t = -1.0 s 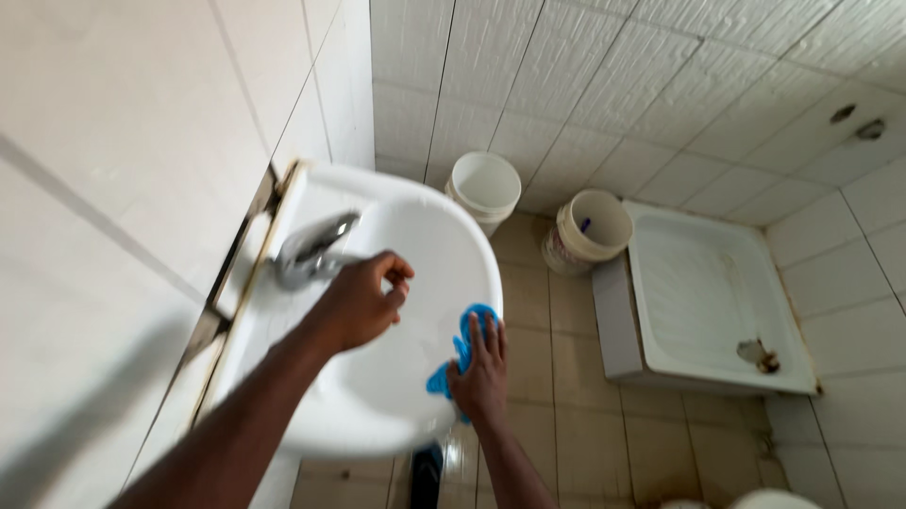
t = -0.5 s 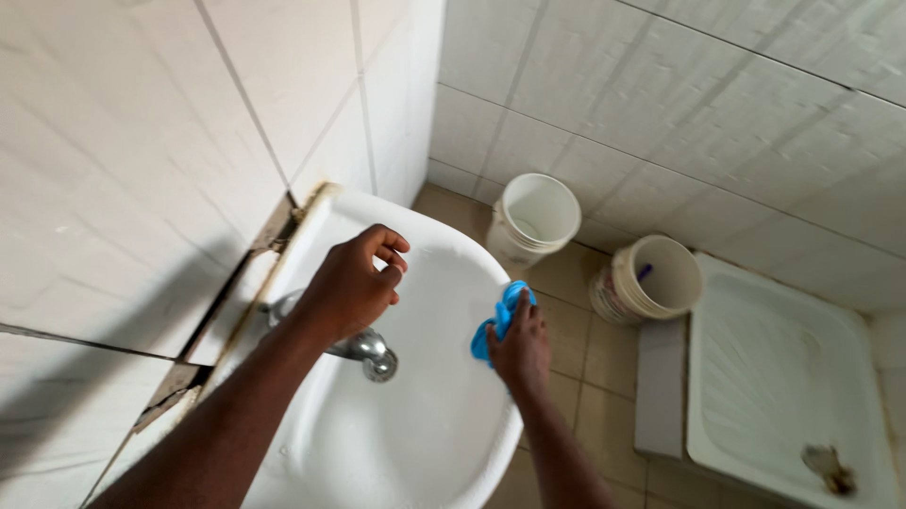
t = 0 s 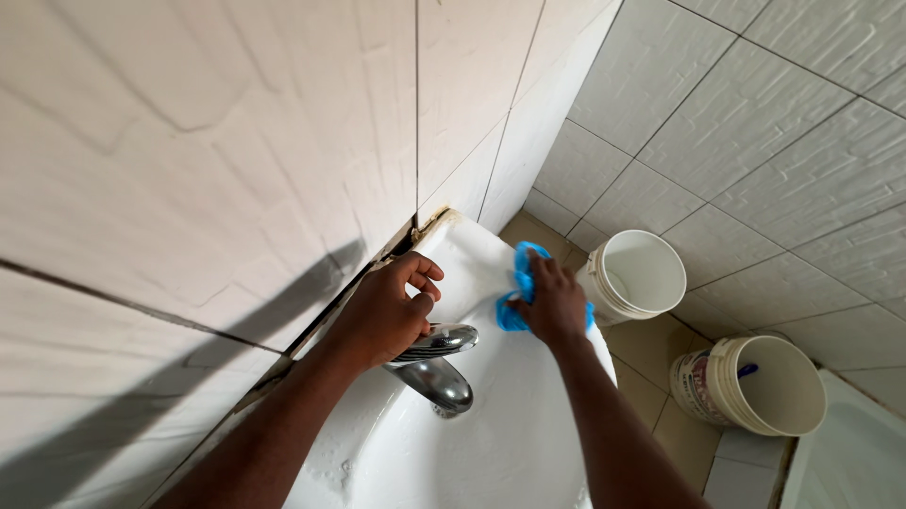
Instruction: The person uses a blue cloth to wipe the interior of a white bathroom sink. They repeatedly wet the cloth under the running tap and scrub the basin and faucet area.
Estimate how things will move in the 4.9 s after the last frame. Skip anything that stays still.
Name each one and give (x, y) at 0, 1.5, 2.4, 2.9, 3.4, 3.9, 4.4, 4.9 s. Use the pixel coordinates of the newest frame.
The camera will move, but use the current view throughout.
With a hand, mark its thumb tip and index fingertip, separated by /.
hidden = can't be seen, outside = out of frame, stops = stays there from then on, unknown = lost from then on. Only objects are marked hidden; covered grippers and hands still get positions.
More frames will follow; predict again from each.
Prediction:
blue cloth: (527, 293) (550, 316) (442, 374) (434, 383) (462, 403) (462, 425) (539, 374) (398, 432)
left hand: (427, 301)/(437, 284) (391, 328)/(402, 306) (331, 372)/(344, 329) (326, 403)/(347, 353) (342, 404)/(359, 372) (331, 406)/(345, 378) (347, 403)/(357, 377) (350, 401)/(355, 378)
right hand: (509, 306)/(532, 250) (566, 342)/(522, 303) (388, 388)/(365, 360) (451, 408)/(440, 356) (468, 421)/(470, 383) (451, 453)/(461, 407) (544, 384)/(528, 346) (412, 435)/(424, 400)

